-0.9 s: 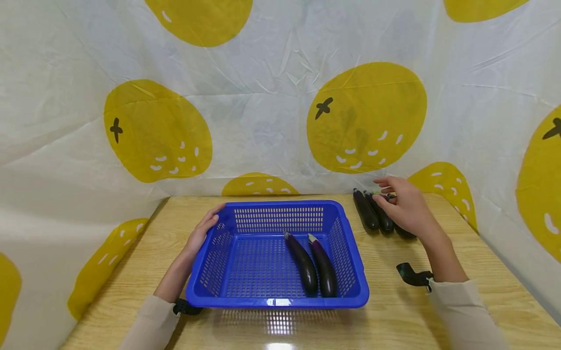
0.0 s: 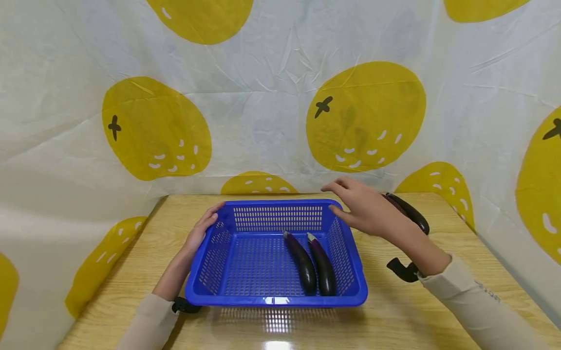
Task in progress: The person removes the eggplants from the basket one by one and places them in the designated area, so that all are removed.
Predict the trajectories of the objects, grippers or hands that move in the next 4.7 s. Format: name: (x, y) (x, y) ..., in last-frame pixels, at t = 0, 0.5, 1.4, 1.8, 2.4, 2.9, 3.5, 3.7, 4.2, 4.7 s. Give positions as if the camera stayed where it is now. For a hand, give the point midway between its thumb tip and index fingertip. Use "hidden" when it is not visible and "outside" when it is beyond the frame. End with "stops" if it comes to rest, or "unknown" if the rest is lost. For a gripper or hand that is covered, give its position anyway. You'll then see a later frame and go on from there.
dark purple eggplant: (302, 262) (302, 262) (302, 262) (305, 263) (299, 260) (290, 231) (301, 203) (315, 195) (351, 183) (380, 181)
right hand: (331, 202) (301, 210) (292, 250) (295, 258) (293, 256) (287, 228) (305, 204) (319, 195) (357, 184) (392, 177)

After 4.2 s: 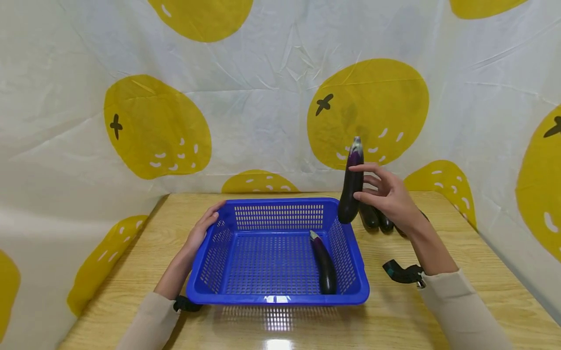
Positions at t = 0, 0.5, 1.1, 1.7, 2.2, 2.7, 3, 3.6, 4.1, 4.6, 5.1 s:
dark purple eggplant: (352, 182) (381, 179) (419, 183) (447, 190) (446, 201) (443, 203) (443, 204) (444, 203) (435, 201) (428, 211) (427, 211)
right hand: (358, 182) (394, 176) (437, 179) (460, 187) (455, 198) (451, 200) (453, 202) (456, 208) (451, 210) (444, 214) (445, 216)

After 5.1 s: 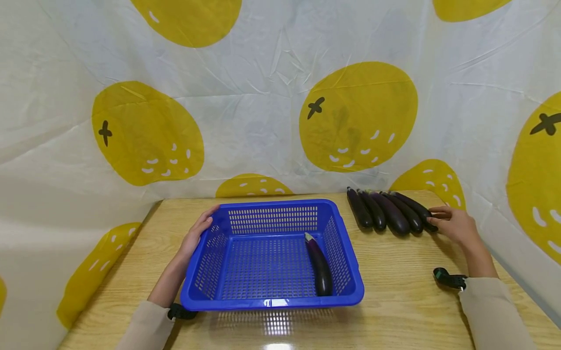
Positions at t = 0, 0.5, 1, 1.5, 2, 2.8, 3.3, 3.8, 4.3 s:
right hand: (436, 215) (435, 214) (437, 211) (432, 200) (419, 190) (386, 192) (358, 204) (327, 220) (304, 242)

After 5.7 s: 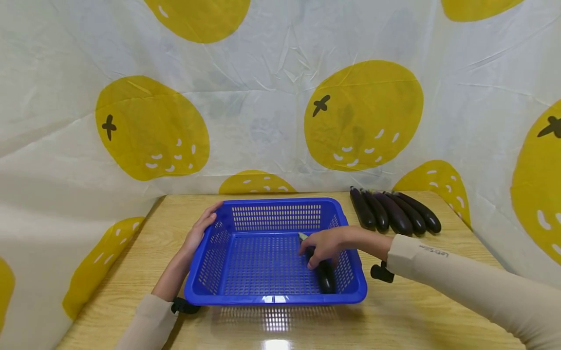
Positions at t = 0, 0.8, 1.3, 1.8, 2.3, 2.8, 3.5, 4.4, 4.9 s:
dark purple eggplant: (320, 264) (311, 257) (309, 246) (306, 243) (307, 238) (313, 225) (321, 213) (333, 201) (339, 197)
right hand: (310, 265) (310, 259) (309, 248) (307, 246) (310, 240) (318, 229) (328, 218) (340, 208) (347, 205)

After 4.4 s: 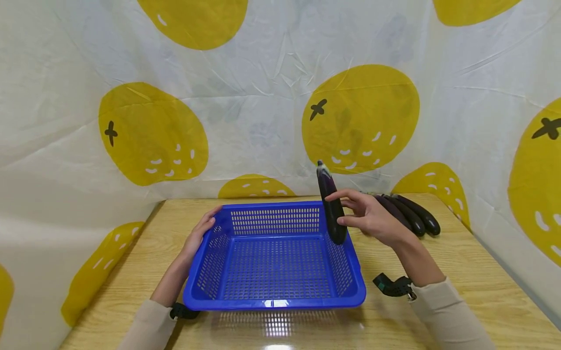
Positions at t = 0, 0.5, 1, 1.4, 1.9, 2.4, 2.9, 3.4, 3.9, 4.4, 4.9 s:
dark purple eggplant: (332, 204) (338, 200) (357, 192) (368, 187) (382, 182) (397, 178) (415, 178) (424, 180) (443, 184) (445, 199) (439, 209)
right hand: (339, 211) (346, 208) (363, 202) (375, 198) (387, 197) (402, 191) (418, 189) (437, 184) (451, 187) (455, 201) (457, 214)

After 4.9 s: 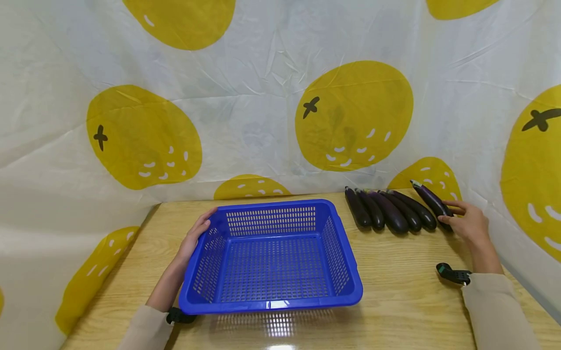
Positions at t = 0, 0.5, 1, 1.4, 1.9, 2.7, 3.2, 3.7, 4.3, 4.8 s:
right hand: (452, 209) (449, 209) (449, 210) (449, 211) (448, 212) (447, 211) (446, 202) (436, 185) (411, 185) (401, 187)

